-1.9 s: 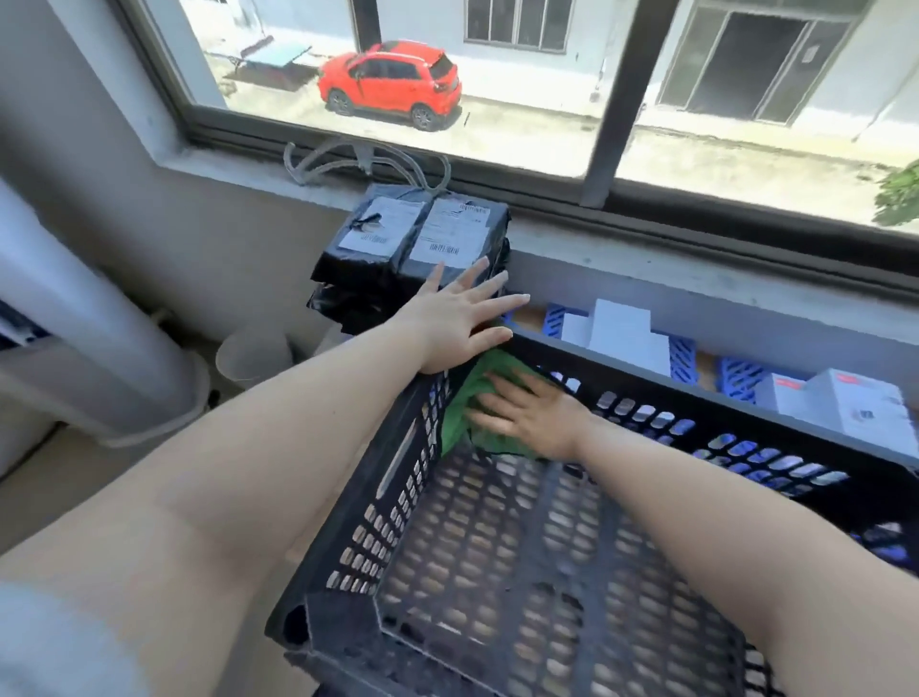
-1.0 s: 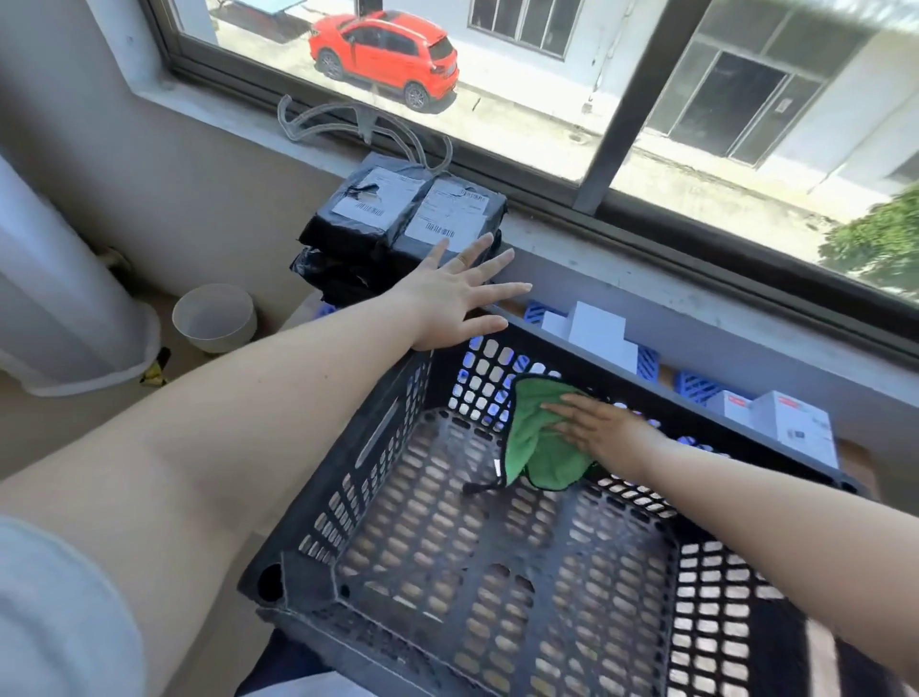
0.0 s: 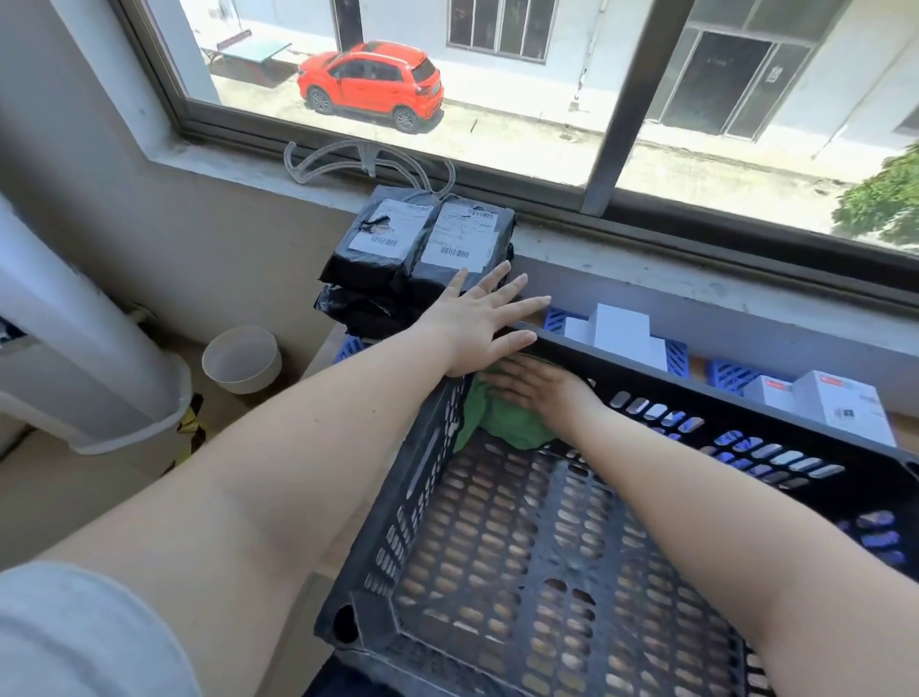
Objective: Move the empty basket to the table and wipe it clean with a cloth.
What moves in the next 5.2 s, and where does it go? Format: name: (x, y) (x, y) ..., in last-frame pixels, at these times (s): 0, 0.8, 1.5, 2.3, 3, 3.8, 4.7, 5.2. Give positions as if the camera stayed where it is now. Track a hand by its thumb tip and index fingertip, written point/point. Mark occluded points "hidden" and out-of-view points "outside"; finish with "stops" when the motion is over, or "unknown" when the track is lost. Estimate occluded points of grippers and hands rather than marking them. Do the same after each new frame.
green cleaning cloth with black trim: (500, 414) (515, 459) (474, 391) (467, 391) (463, 389) (461, 423) (440, 449) (435, 492)
left hand: (531, 331)/(545, 293) (528, 336)/(552, 296) (470, 387)/(485, 339) (472, 421)/(474, 362) (454, 461)/(465, 396) (459, 453)/(459, 373) stops
right hand: (547, 401)/(488, 388) (527, 410)/(527, 401) (434, 395)/(471, 360) (450, 400)/(462, 370) (461, 395)/(474, 370) (453, 436)/(461, 412) (428, 463)/(459, 421) (436, 495)/(448, 451)

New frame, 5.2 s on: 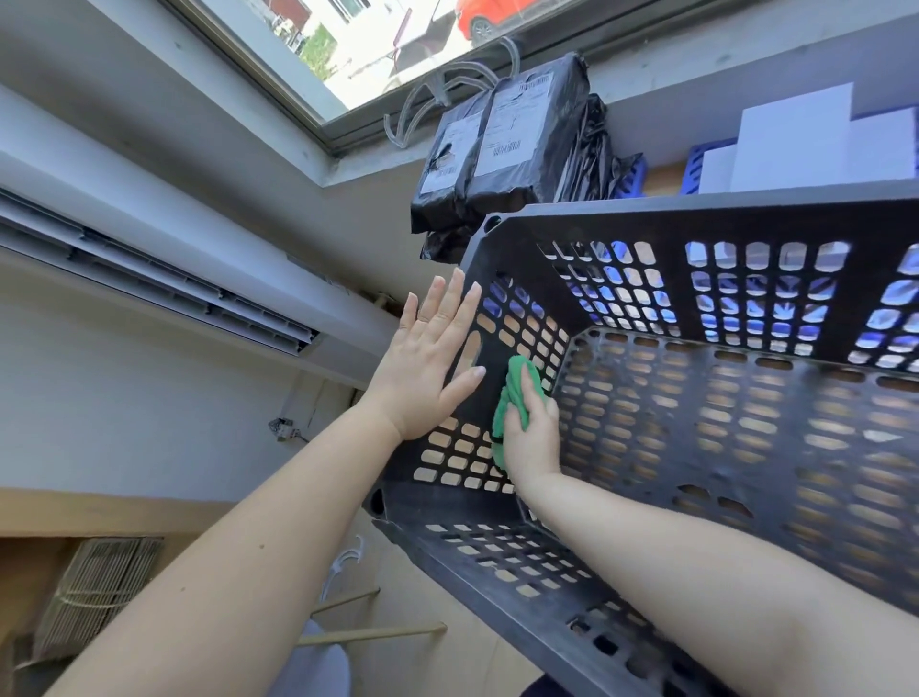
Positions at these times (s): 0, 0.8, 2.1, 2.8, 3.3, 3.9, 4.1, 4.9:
green cleaning cloth with black trim: (515, 402) (535, 429) (453, 481) (500, 482) (521, 489) (510, 444) (540, 401) (562, 339)
left hand: (479, 361)/(473, 289) (475, 353)/(469, 284) (429, 505)/(406, 438) (436, 492)/(421, 432) (440, 492)/(428, 432) (454, 461)/(443, 430) (519, 421)/(493, 362) (547, 299)/(544, 270)
right hand: (515, 405)/(526, 362) (534, 436)/(534, 397) (490, 491)/(443, 488) (513, 526)/(491, 496) (550, 524)/(532, 516) (508, 438)/(469, 400) (530, 404)/(481, 351) (591, 279)/(550, 244)

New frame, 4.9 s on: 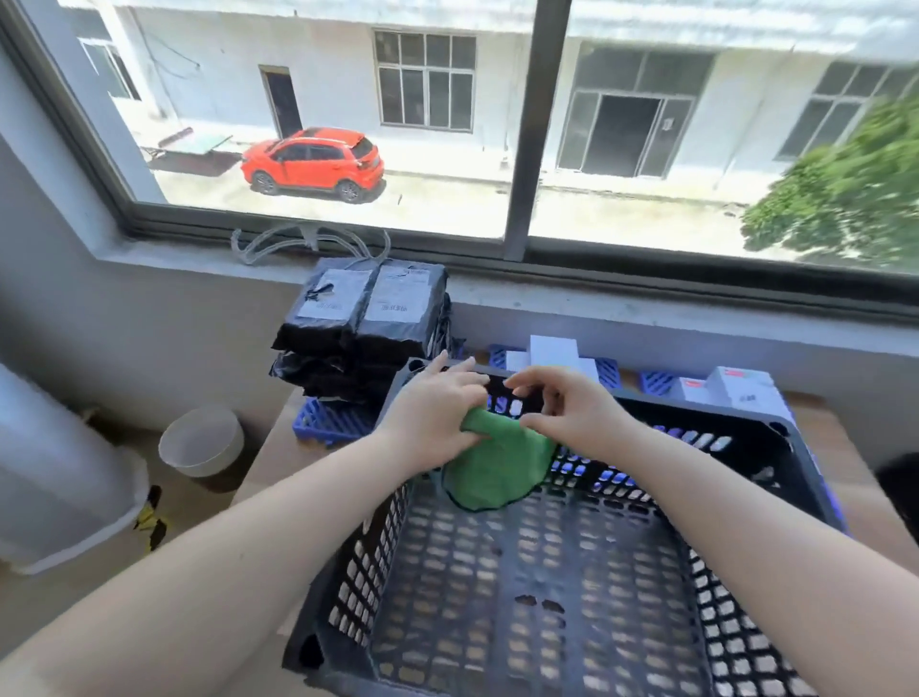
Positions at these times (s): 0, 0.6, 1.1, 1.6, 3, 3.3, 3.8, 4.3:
green cleaning cloth with black trim: (497, 460) (551, 472) (563, 515) (589, 596) (679, 423) (721, 436) (587, 410) (483, 397)
left hand: (482, 429)/(478, 408) (496, 443)/(500, 419) (518, 487)/(501, 458) (526, 579)/(513, 550) (624, 404)/(604, 411) (698, 401)/(671, 400) (555, 393)/(537, 372) (440, 423)/(401, 351)
right hand: (523, 419)/(506, 391) (604, 453)/(605, 439) (650, 507)/(647, 493) (699, 622)/(671, 602) (669, 380)/(677, 409) (730, 393)/(732, 425) (574, 396)/(586, 385) (453, 377)/(468, 357)

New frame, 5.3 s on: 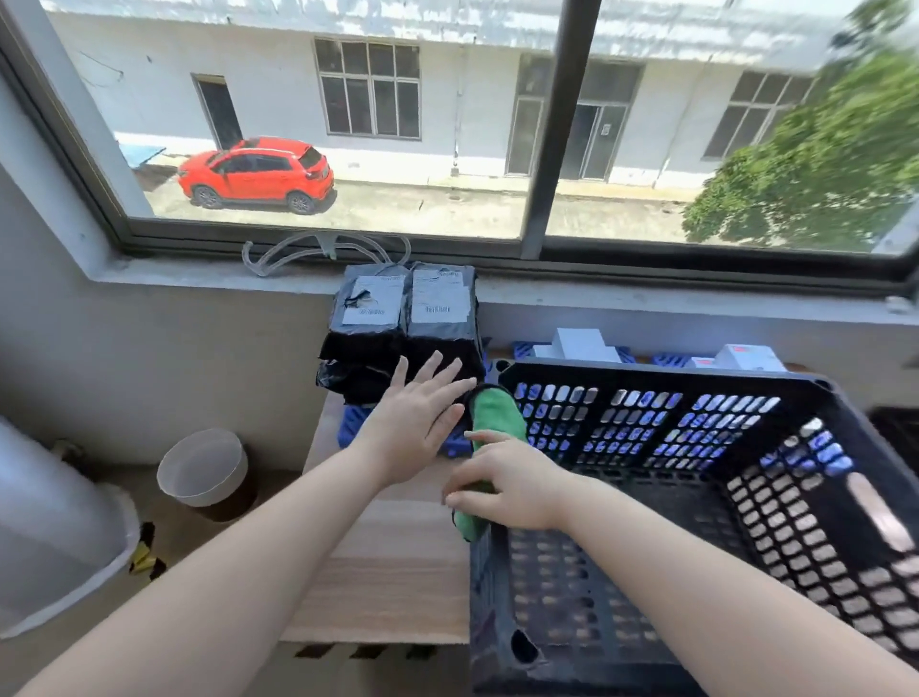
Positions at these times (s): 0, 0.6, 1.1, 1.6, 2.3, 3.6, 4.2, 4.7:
green cleaning cloth with black trim: (490, 446) (490, 558) (538, 672) (630, 660) (702, 611) outside outside (870, 526)
left hand: (463, 405)/(472, 377) (524, 520)/(515, 525) (562, 630)/(528, 648) (630, 639)/(588, 672) (802, 652)/(769, 605) outside outside outside
right hand: (447, 488)/(444, 494) (613, 567)/(622, 589) (649, 564)/(646, 586) (687, 590)/(666, 579) (849, 630)/(772, 576) outside outside outside

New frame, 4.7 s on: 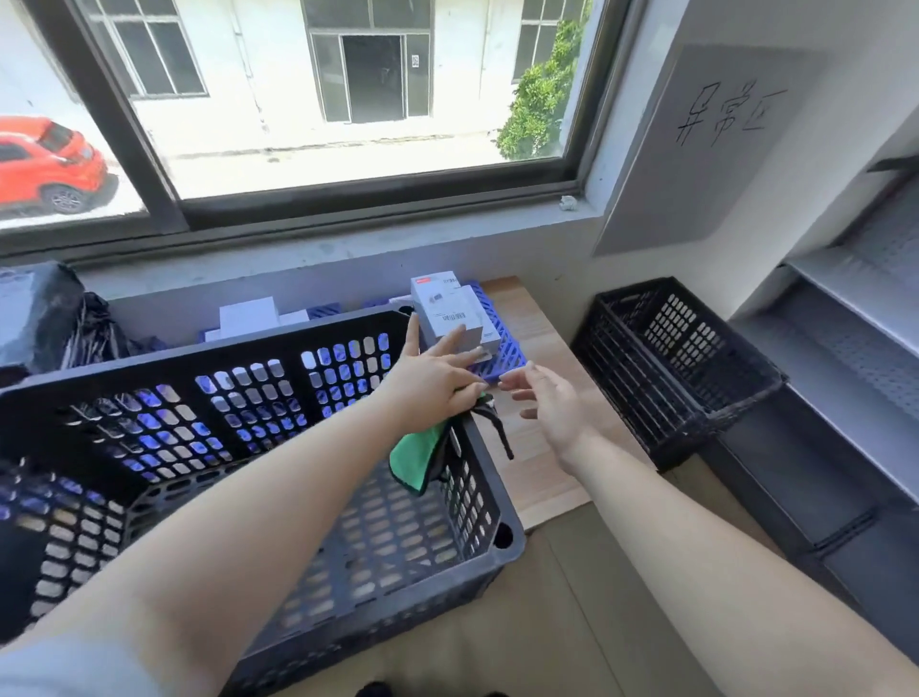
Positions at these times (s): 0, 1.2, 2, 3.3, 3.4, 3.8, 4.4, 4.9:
green cleaning cloth with black trim: (427, 443) (401, 389) (367, 383) (323, 534) (338, 528) (342, 516) (440, 569) (434, 552)
left hand: (484, 379)/(488, 386) (435, 314)/(465, 308) (381, 359)/(355, 289) (326, 546)/(377, 520) (336, 545)/(376, 509) (383, 538)/(385, 488) (444, 546)/(472, 530) (433, 564)/(470, 540)
right hand: (529, 365)/(503, 380) (437, 345)/(467, 319) (377, 290)/(380, 277) (455, 413)/(443, 378) (449, 410)/(448, 372) (430, 412)/(454, 368) (450, 413)/(459, 368) (459, 406)/(470, 419)

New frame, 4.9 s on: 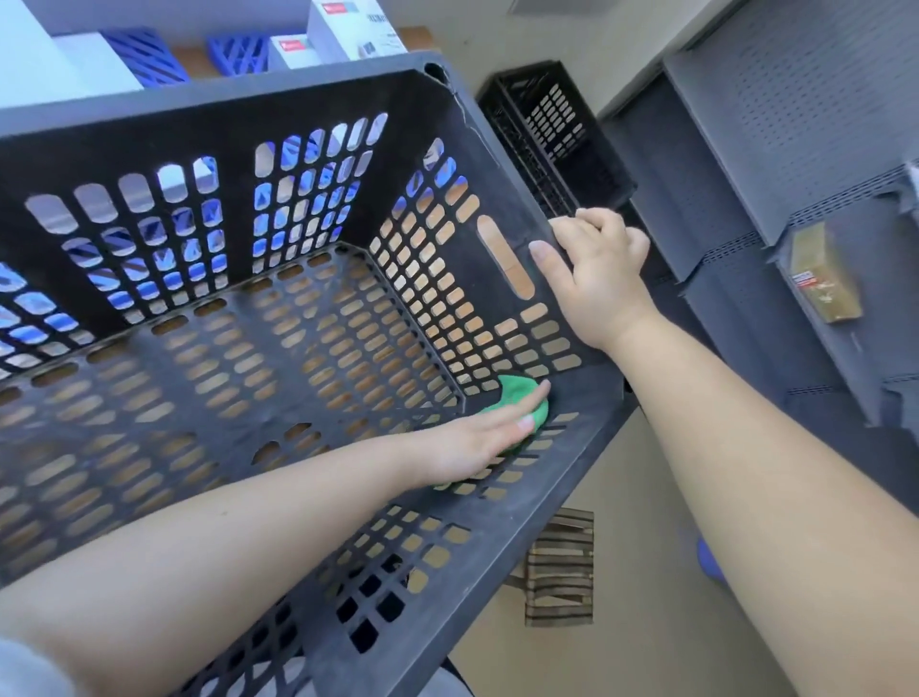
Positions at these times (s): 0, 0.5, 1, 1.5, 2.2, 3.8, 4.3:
green cleaning cloth with black trim: (517, 404) (510, 397) (512, 390) (538, 380) (545, 430) (462, 445) hidden
left hand: (532, 417)/(549, 384) (551, 413)/(576, 381) (564, 415)/(598, 385) (577, 412)/(612, 381) (557, 529)/(597, 448) (165, 443)/(160, 326) outside
right hand: (542, 237)/(547, 253) (541, 237)/(541, 256) (541, 236)/(548, 259) (540, 236)/(535, 262) (547, 236)/(535, 248) (452, 467)/(453, 446) unknown

